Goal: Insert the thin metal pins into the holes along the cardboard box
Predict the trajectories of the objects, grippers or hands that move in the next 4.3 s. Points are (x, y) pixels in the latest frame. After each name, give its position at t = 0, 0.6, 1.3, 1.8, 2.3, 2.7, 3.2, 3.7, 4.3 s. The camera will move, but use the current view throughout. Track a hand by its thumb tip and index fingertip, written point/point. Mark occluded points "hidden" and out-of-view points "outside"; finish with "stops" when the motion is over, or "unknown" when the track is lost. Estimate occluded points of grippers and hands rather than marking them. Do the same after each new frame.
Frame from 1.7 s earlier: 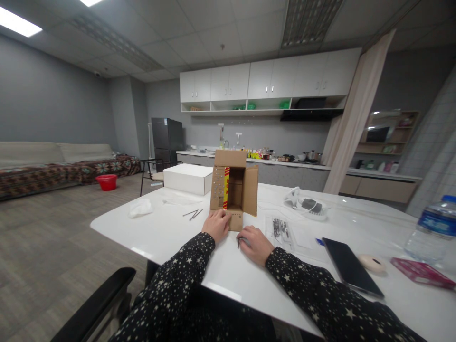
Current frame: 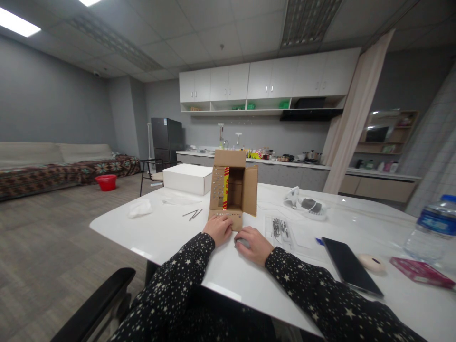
thin metal pin: (237, 241) (236, 237) (237, 236) (235, 230) (229, 218) hidden hidden hidden hidden
left hand: (229, 227)/(231, 227) (233, 238)/(237, 235) (235, 242)/(237, 234) (235, 228)/(235, 230) (230, 217)/(232, 216) (229, 215)/(231, 215) stops

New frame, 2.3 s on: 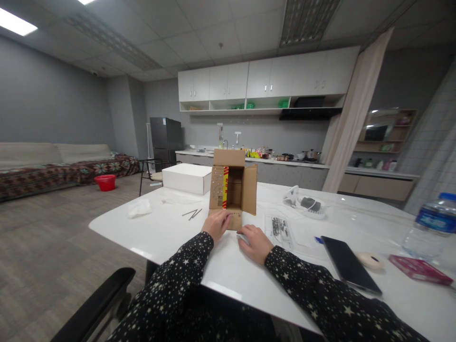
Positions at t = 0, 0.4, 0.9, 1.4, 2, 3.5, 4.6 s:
left hand: (230, 217)/(232, 216) (228, 214)/(231, 214) (230, 213)/(231, 212) (232, 214)/(233, 214) (232, 213)/(230, 215) (220, 212)/(222, 211) (213, 212)/(217, 210)

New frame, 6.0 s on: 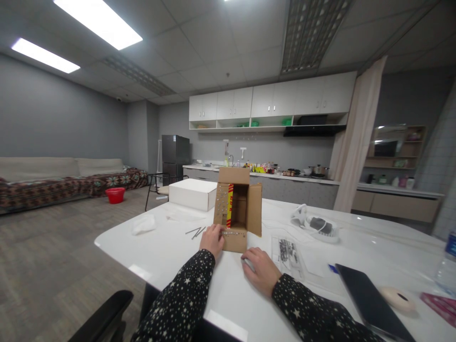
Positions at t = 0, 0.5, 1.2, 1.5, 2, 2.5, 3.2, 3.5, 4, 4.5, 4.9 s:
thin metal pin: hidden hidden hidden hidden hidden (221, 230) (231, 238) (232, 247) (235, 254) stops
left hand: (220, 237)/(224, 232) (219, 236)/(223, 231) (219, 236)/(223, 231) (219, 235)/(223, 231) (219, 235)/(221, 234) (219, 231)/(220, 230) (227, 244)/(229, 244) (229, 249)/(231, 249) (232, 256)/(233, 256) (232, 254)/(233, 254) (227, 239)/(230, 234)

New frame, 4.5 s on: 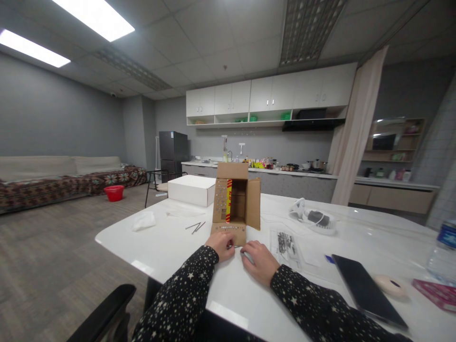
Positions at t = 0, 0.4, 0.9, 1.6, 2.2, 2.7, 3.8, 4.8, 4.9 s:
thin metal pin: hidden hidden hidden hidden hidden (224, 226) (234, 244) stops
left hand: (232, 247)/(232, 247) (226, 233)/(229, 228) (224, 233)/(228, 227) (223, 232)/(226, 229) (222, 232)/(228, 228) (222, 231)/(223, 230) (231, 245)/(232, 244) (226, 234)/(227, 230) (225, 233)/(226, 229)

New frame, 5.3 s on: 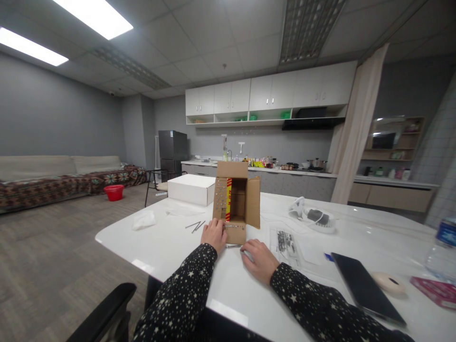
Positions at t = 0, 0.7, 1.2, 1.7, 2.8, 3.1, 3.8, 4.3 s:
thin metal pin: hidden (225, 223) (232, 228) (236, 242) (236, 245) (236, 245) (237, 246) (234, 251)
left hand: (223, 231)/(224, 227) (224, 225)/(224, 225) (231, 230)/(230, 234) (230, 243)/(231, 243) (232, 246)/(233, 246) (232, 246)/(233, 247) (232, 248)/(232, 249) (226, 233)/(231, 226)

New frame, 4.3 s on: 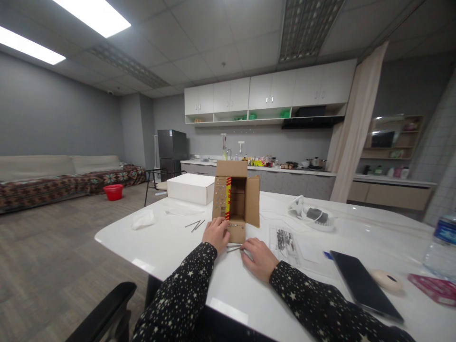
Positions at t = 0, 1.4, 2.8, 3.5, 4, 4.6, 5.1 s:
left hand: (226, 231)/(231, 225) (225, 232)/(230, 227) (225, 226)/(229, 225) (225, 227)/(228, 225) (224, 228)/(227, 226) (224, 226)/(226, 225) (220, 221)/(222, 221)

